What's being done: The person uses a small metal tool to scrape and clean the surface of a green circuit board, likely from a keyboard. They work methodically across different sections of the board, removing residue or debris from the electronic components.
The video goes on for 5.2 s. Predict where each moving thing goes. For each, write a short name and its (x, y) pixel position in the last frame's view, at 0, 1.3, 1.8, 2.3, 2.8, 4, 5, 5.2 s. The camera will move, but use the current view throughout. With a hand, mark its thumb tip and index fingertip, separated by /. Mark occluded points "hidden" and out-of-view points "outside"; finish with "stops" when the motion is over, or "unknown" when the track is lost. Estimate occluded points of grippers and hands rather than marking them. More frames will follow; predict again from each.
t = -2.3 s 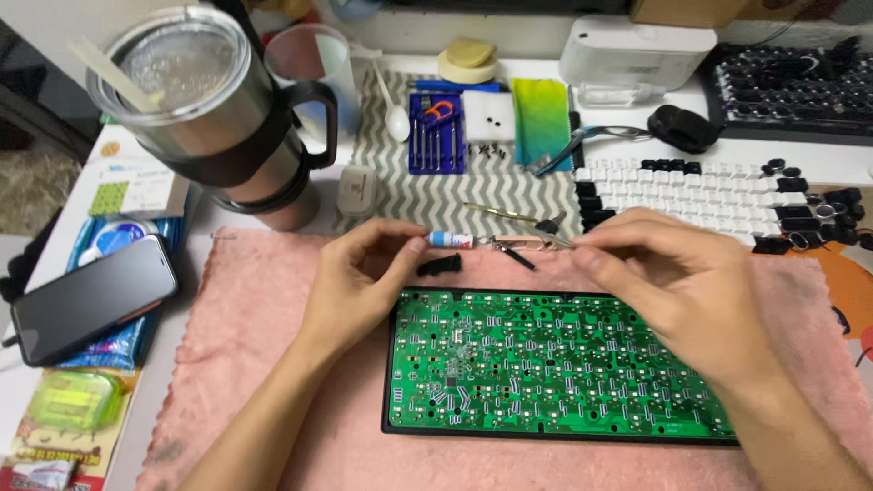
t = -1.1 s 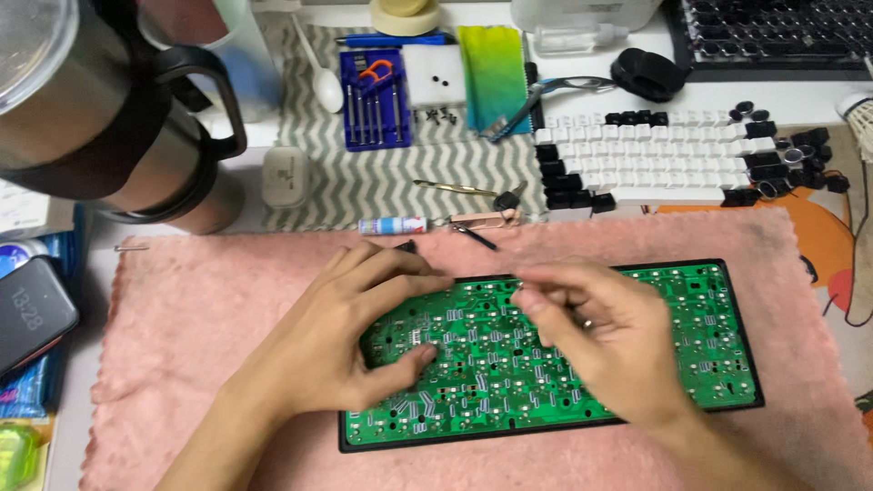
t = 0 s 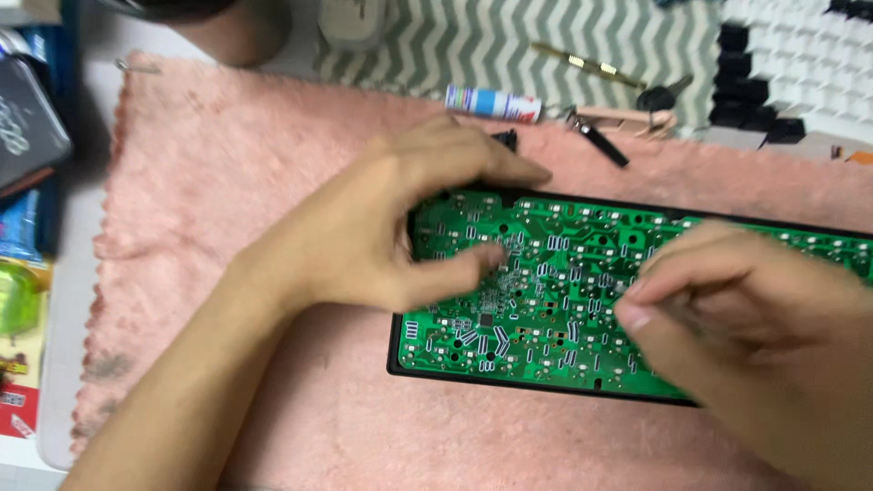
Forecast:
small silver precision screwdriver: (678, 314) (625, 314) (626, 321) (623, 319) (621, 315) (644, 299) (564, 324) (563, 324)
left hand: (495, 260)/(539, 193) (510, 261)/(534, 202) (513, 261)/(533, 203) (512, 261)/(534, 206) (513, 263)/(536, 205) stops
right hand: (628, 316)/(639, 310) (566, 308)/(565, 328) (567, 308)/(550, 326) (568, 313)/(566, 320) (572, 304)/(577, 319) (607, 310)/(640, 286) (552, 313)/(545, 307) (550, 311)/(543, 303)

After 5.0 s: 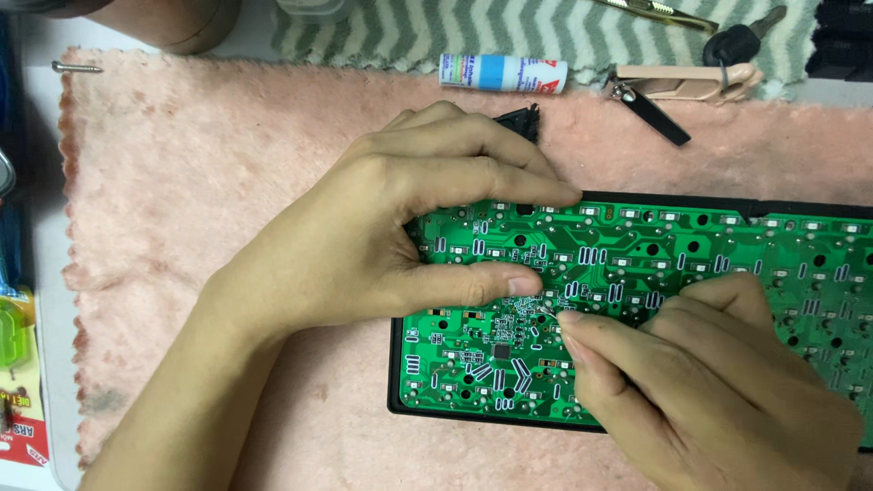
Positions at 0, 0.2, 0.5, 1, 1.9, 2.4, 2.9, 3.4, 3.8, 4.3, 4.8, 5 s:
small silver precision screwdriver: (600, 352) (598, 352) (595, 350) (601, 354) (597, 353) (596, 356) (603, 354) (627, 364) (612, 370) (598, 368) (635, 376) (732, 365)
left hand: (537, 299)/(571, 214) (537, 296)/(572, 212) (536, 298)/(573, 214) (533, 302)/(570, 214) (537, 299)/(573, 214) (531, 256)/(571, 214) stops
right hand: (584, 335)/(575, 331) (582, 333)/(573, 327) (575, 339)/(566, 327) (586, 373)/(565, 321) (575, 353)/(570, 332) (565, 343)/(577, 355) (584, 350)/(575, 322) (591, 335)/(572, 322) (588, 335)/(576, 332) (576, 333)/(572, 331) (594, 380)/(579, 333) (661, 348)/(668, 318)

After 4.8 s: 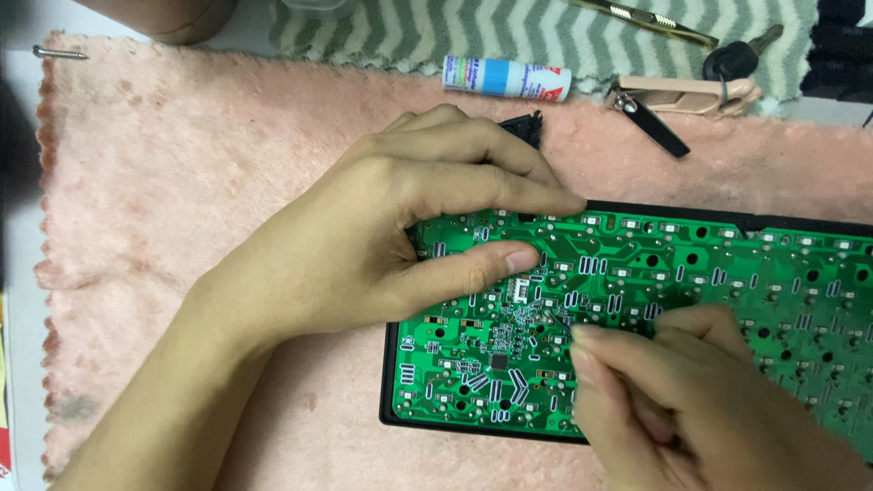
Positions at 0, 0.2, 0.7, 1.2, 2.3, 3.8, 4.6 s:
small silver precision screwdriver: (630, 387) (729, 378) (712, 388) (676, 390) (663, 392) (631, 391) (618, 381)
left hand: (541, 268)/(575, 222) (539, 268)/(577, 218) (549, 269)/(589, 213) (546, 261)/(586, 207) (539, 264)/(574, 215) stops
right hand: (589, 391)/(574, 343) (657, 360)/(666, 330) (603, 358)/(611, 325) (573, 380)/(622, 347) (612, 414)/(592, 342) (573, 421)/(603, 352) (572, 436)/(589, 372)

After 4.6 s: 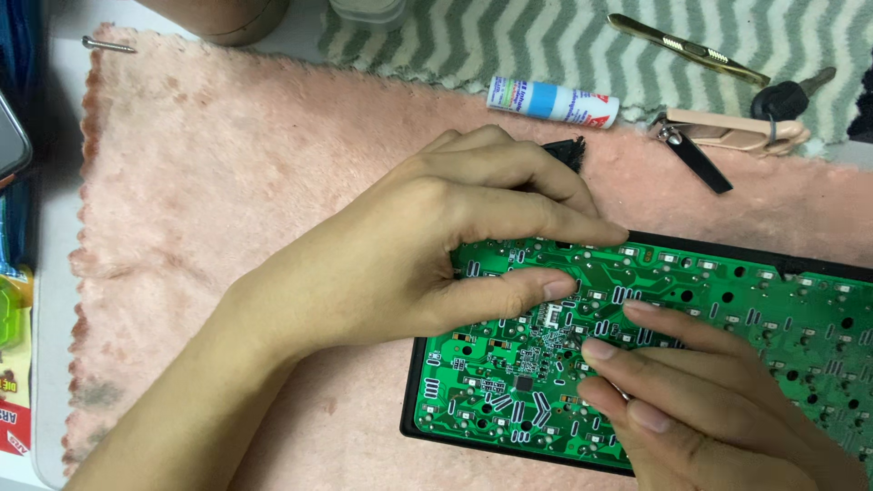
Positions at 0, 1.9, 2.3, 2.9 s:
small silver precision screwdriver: (641, 412) (780, 407) (799, 418) (774, 425)
right hand: (588, 460)/(614, 402) (675, 359)/(733, 392) (694, 370)/(750, 411) (679, 370)/(709, 393)

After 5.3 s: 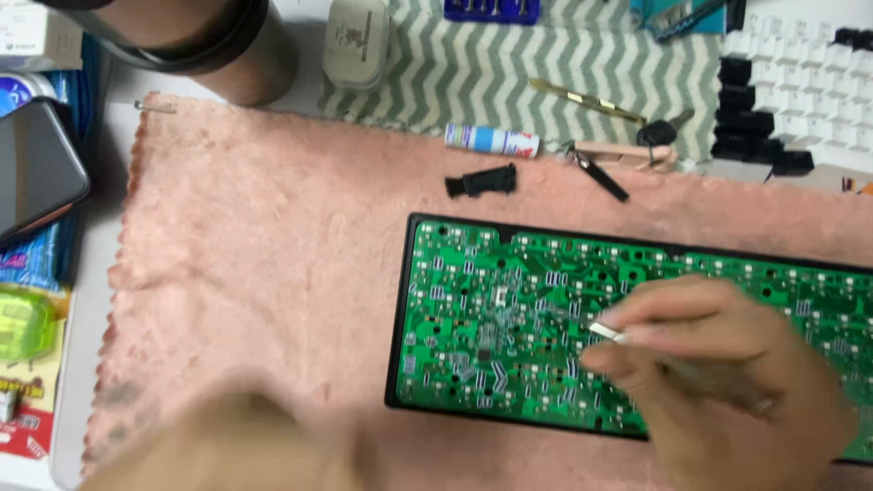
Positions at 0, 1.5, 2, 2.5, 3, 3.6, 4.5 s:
small silver precision screwdriver: (682, 368) (568, 380) (571, 380) (569, 378) (562, 382) stops
right hand: (597, 346)/(634, 342) (541, 360)/(544, 365) (542, 358)/(542, 356) (541, 356)/(550, 364) (545, 359)/(547, 370) (533, 395)/(533, 359) (537, 385)/(536, 363)

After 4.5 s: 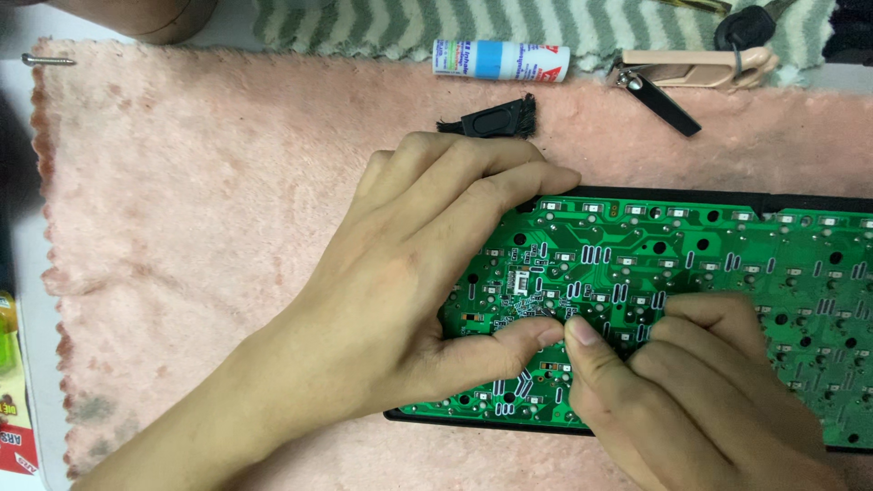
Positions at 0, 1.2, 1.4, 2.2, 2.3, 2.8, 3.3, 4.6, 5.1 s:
small silver precision screwdriver: (603, 368) (601, 370) (600, 367) (598, 366) (598, 367) (605, 370) (602, 370) (679, 376) (849, 286)
left hand: (563, 343)/(567, 188) (564, 338)/(567, 188) (563, 336)/(567, 187) (566, 334)/(572, 188) (568, 331)/(572, 187) (574, 343)/(578, 187) (570, 337)/(577, 187) (568, 368)/(572, 187) (563, 380)/(567, 194)
right hand: (571, 371)/(569, 345) (571, 371)/(568, 349) (562, 389)/(566, 342) (567, 359)/(566, 351) (567, 360)/(567, 346) (570, 375)/(574, 341) (566, 378)/(572, 340) (640, 372)/(623, 307) (836, 317)/(747, 281)

